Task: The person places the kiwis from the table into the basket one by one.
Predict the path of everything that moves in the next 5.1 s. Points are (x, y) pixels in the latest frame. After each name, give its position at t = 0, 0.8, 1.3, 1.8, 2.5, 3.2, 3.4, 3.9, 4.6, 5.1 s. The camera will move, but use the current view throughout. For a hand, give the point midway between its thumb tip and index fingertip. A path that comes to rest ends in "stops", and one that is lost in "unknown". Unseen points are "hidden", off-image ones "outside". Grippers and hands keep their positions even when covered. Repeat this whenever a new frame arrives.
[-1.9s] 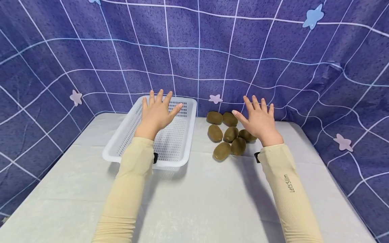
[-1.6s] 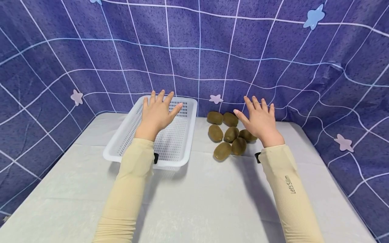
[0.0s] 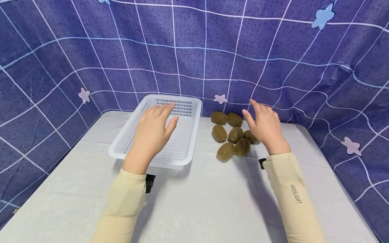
left hand: (171, 111) (165, 129) (165, 137) (161, 146) (158, 152) (159, 153) (160, 154) (159, 157) (158, 159) unknown
right hand: (243, 105) (243, 110) (244, 113) (245, 115) (246, 118) (245, 122) (246, 123) (244, 126) (240, 134) (241, 139)

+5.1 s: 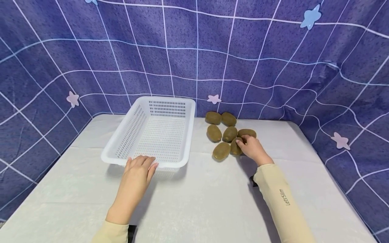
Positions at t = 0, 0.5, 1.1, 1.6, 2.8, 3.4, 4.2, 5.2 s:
brown kiwi: (237, 146) (237, 146) (238, 147) (238, 147) (234, 135) (228, 124) (208, 113) (173, 112)
right hand: (236, 138) (235, 140) (234, 143) (233, 144) (232, 134) (224, 124) (204, 112) (168, 111)

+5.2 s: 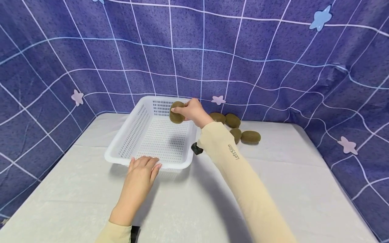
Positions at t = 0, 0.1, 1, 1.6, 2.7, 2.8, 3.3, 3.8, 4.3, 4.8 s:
brown kiwi: (177, 113) (174, 114) (163, 123) (168, 134) (169, 140) stops
right hand: (172, 112) (170, 111) (162, 118) (163, 129) (163, 134) (163, 133) (164, 122) (171, 112) (187, 115) (205, 120)

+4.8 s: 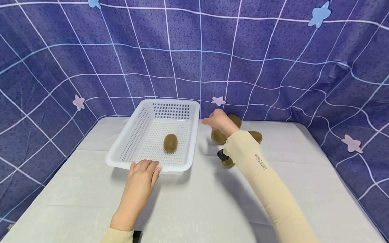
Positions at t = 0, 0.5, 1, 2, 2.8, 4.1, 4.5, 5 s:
brown kiwi: (228, 161) (228, 161) (228, 161) (225, 158) (225, 156) (220, 146) (215, 142) (211, 132)
right hand: (204, 122) (217, 131) (229, 140) (227, 155) (222, 154) (220, 144) (214, 140) (210, 131)

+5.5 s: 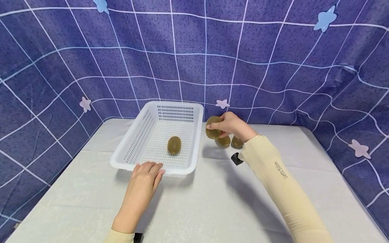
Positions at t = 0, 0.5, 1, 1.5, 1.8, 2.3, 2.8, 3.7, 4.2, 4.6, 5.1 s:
brown kiwi: (214, 128) (204, 122) (186, 118) (176, 116) (171, 117) (166, 123) (163, 131) (160, 140) (157, 132) stops
right hand: (209, 128) (198, 122) (182, 117) (169, 116) (165, 116) (161, 122) (158, 129) (153, 138) (155, 135) (156, 130) (162, 122)

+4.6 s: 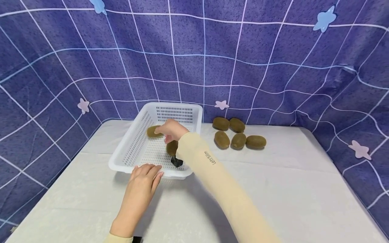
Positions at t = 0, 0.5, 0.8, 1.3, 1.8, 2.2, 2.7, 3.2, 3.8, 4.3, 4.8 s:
right hand: (155, 132) (161, 123) (165, 121) (172, 119) (182, 116) (191, 114) (205, 117) (214, 124) (219, 131) (217, 132) (216, 134)

